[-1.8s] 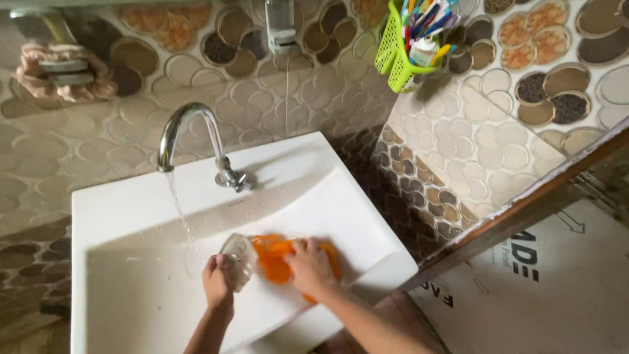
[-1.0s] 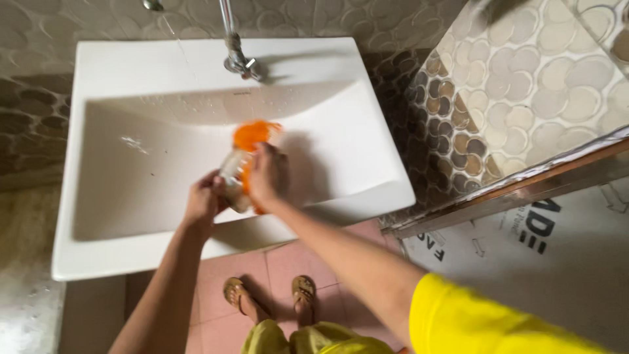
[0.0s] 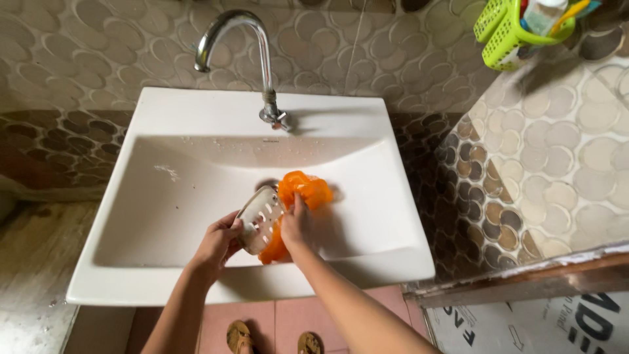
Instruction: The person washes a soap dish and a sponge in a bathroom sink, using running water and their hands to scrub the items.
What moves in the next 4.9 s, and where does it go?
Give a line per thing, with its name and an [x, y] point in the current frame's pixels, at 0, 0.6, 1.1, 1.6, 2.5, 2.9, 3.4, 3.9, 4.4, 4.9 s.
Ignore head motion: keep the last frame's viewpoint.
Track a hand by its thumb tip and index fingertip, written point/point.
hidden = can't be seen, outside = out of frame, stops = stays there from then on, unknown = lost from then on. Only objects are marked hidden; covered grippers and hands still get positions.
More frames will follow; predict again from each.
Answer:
white slotted soap dish: [259, 220] [252, 208] [275, 213] [260, 210] [248, 193] [233, 194] [224, 204] [237, 222] [251, 197] [229, 197]
orange mesh scrubber: [298, 202] [268, 198] [311, 200] [297, 194] [279, 174] [283, 220] [250, 206] [233, 188] [208, 201] [274, 218]
left hand: [240, 222]/[250, 215] [243, 212]/[250, 205] [266, 215]/[272, 206] [258, 217]/[265, 204] [233, 208]/[237, 196] [207, 211]/[214, 204] [217, 213]/[218, 209] [220, 214]/[226, 206] [228, 213]/[234, 207] [206, 215]/[210, 206]
right hand: [292, 205]/[297, 189] [254, 193]/[257, 190] [288, 182]/[278, 170] [268, 189]/[259, 183] [268, 165]/[263, 151] [272, 226]/[258, 212] [251, 214]/[248, 198] [255, 201]/[242, 192] [229, 217]/[217, 213] [287, 207]/[282, 198]

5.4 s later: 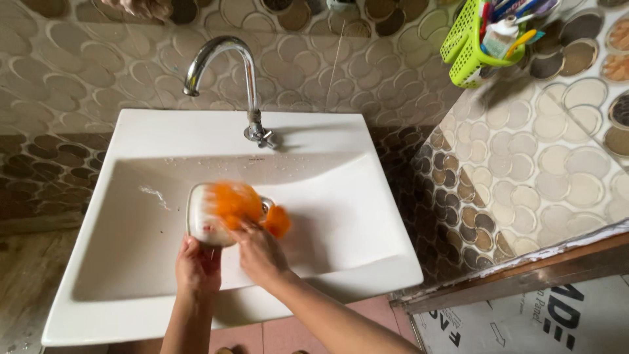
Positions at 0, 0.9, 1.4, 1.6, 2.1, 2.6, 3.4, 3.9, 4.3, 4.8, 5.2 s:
white slotted soap dish: [210, 215] [212, 245] [216, 244] [230, 249] [210, 242] [208, 237] [205, 238] [201, 239] [197, 237] [200, 245] [193, 245]
orange mesh scrubber: [241, 206] [237, 212] [221, 216] [230, 208] [239, 235] [258, 231] [249, 239] [301, 237] [232, 243] [218, 251] [237, 241]
left hand: [198, 234]/[204, 230] [193, 233]/[210, 229] [209, 220]/[230, 226] [219, 217]/[232, 220] [194, 216]/[206, 219] [191, 213]/[201, 216] [191, 213]/[202, 217] [188, 215]/[200, 220] [182, 214]/[214, 214] [186, 219]/[209, 212] [176, 220]/[214, 214]
right hand: [238, 240]/[216, 221] [210, 229]/[214, 219] [208, 252]/[217, 247] [219, 244]/[228, 231] [233, 230]/[232, 240] [299, 252]/[282, 237] [225, 160]/[213, 153] [261, 265]/[252, 259] [201, 235]/[197, 220] [201, 235]/[210, 225] [205, 246]/[198, 233]

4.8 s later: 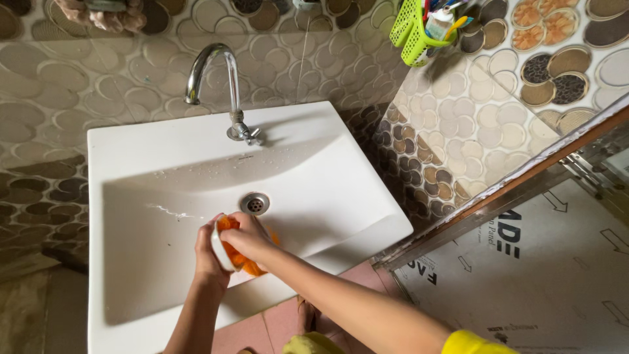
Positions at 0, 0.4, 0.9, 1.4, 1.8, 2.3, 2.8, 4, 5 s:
white slotted soap dish: [224, 246] [220, 247] [216, 252] [204, 252] [220, 255] [223, 252] [224, 251] [209, 251] [211, 246]
orange mesh scrubber: [242, 248] [257, 235] [241, 244] [225, 246] [253, 226] [251, 243] [247, 237] [231, 244] [245, 248]
left hand: [208, 224]/[223, 214] [201, 225]/[231, 215] [193, 234]/[213, 219] [181, 239]/[203, 220] [195, 240]/[215, 223] [200, 235]/[220, 219] [202, 231]/[223, 218] [181, 240]/[211, 225] [190, 232]/[218, 229]
right hand: [226, 235]/[228, 225] [230, 245]/[221, 234] [213, 245]/[210, 237] [206, 247]/[210, 241] [231, 237]/[214, 232] [229, 231]/[216, 225] [232, 231]/[214, 228] [227, 243]/[210, 247] [218, 259]/[204, 252]

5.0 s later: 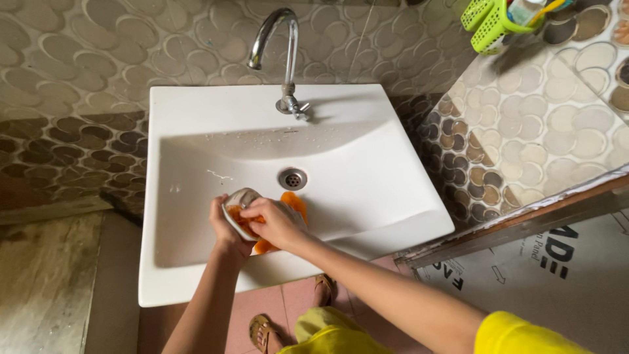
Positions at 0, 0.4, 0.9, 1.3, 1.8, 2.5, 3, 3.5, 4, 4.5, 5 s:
white slotted soap dish: [241, 213] [238, 211] [238, 215] [235, 214] [241, 217] [247, 216] [240, 217] [231, 205] [240, 217] [245, 223] [242, 215]
orange mesh scrubber: [273, 220] [269, 217] [265, 215] [265, 222] [276, 201] [292, 223] [293, 203] [283, 203] [281, 224] [271, 218] [285, 218]
left hand: [223, 197]/[249, 198] [219, 197]/[244, 195] [214, 200]/[239, 195] [212, 199]/[236, 195] [217, 193]/[255, 194] [236, 198]/[241, 186] [212, 203]/[231, 189] [214, 187]/[244, 179] [225, 200]/[241, 190] [225, 201]/[251, 193] [225, 199]/[244, 188]
right hand: [247, 227]/[234, 217] [244, 217]/[238, 208] [247, 213]/[234, 202] [247, 250]/[250, 233] [257, 263]/[241, 207] [266, 244]/[262, 235] [289, 177]/[281, 173] [240, 218]/[235, 217] [252, 232]/[257, 229] [260, 208]/[243, 197] [276, 227]/[276, 221]

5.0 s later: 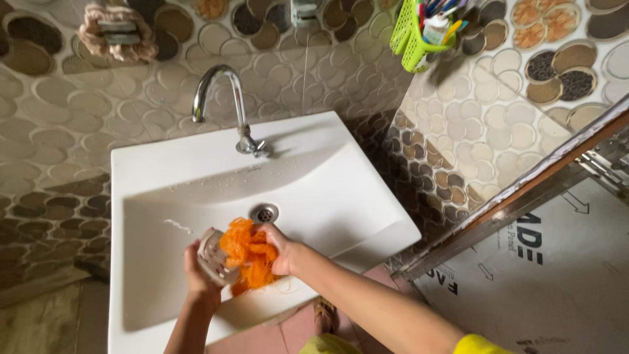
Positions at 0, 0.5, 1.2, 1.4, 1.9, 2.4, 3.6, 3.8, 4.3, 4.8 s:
white slotted soap dish: [216, 258] [215, 230] [209, 208] [223, 209] [206, 203] [183, 193] [116, 221] [127, 225] [169, 212] [160, 201]
orange mesh scrubber: [250, 255] [332, 180] [277, 178] [277, 178] [277, 178] [277, 178] [277, 178] [277, 178] [286, 173] [239, 153]
left hand: [196, 246]/[215, 231] [197, 230]/[205, 227] [202, 199]/[204, 202] [211, 188]/[216, 204] [179, 187]/[184, 202] [191, 209]/[194, 211] [97, 233]/[109, 240] [107, 237]/[119, 244] [147, 220]/[159, 231] [138, 215]/[152, 226]
right hand: [251, 263]/[250, 257] [273, 199]/[278, 194] [254, 162]/[246, 148] [254, 166]/[242, 158] [206, 172]/[192, 169] [195, 161]/[173, 158] [156, 242]/[154, 255] [186, 182]/[183, 184] [249, 216]/[241, 213] [197, 146]/[182, 138]

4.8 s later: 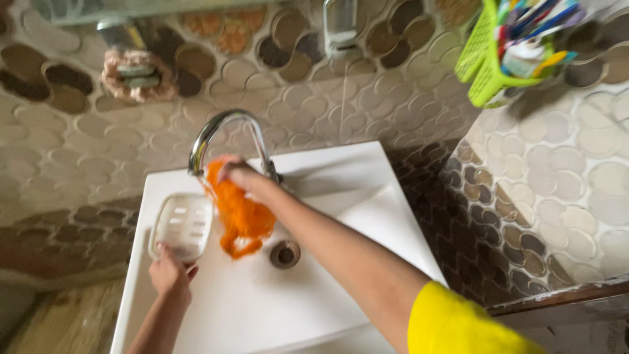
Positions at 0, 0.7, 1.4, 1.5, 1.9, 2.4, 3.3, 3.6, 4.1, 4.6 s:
white slotted soap dish: [183, 227] [170, 206] [172, 232] [172, 232] [219, 221] [259, 207] [212, 237] [188, 238] [205, 254] [236, 240]
orange mesh scrubber: [239, 211] [272, 248] stops
left hand: [158, 243]/[174, 251] [149, 223]/[167, 224] [153, 243]/[169, 245] [149, 245]/[169, 248] [195, 227]/[212, 233] [254, 204]/[242, 206] [197, 231]/[203, 241] [123, 249]/[169, 241] [106, 241]/[174, 235] [213, 243]/[217, 245]
right hand: [220, 178]/[207, 166] [216, 157]/[209, 159] [219, 184]/[211, 194] [219, 170]/[213, 179] [248, 170]/[253, 177] [294, 222]/[293, 222] [214, 205]/[215, 202] [196, 213]/[173, 210] [207, 228]/[193, 226] [238, 211]/[228, 212]

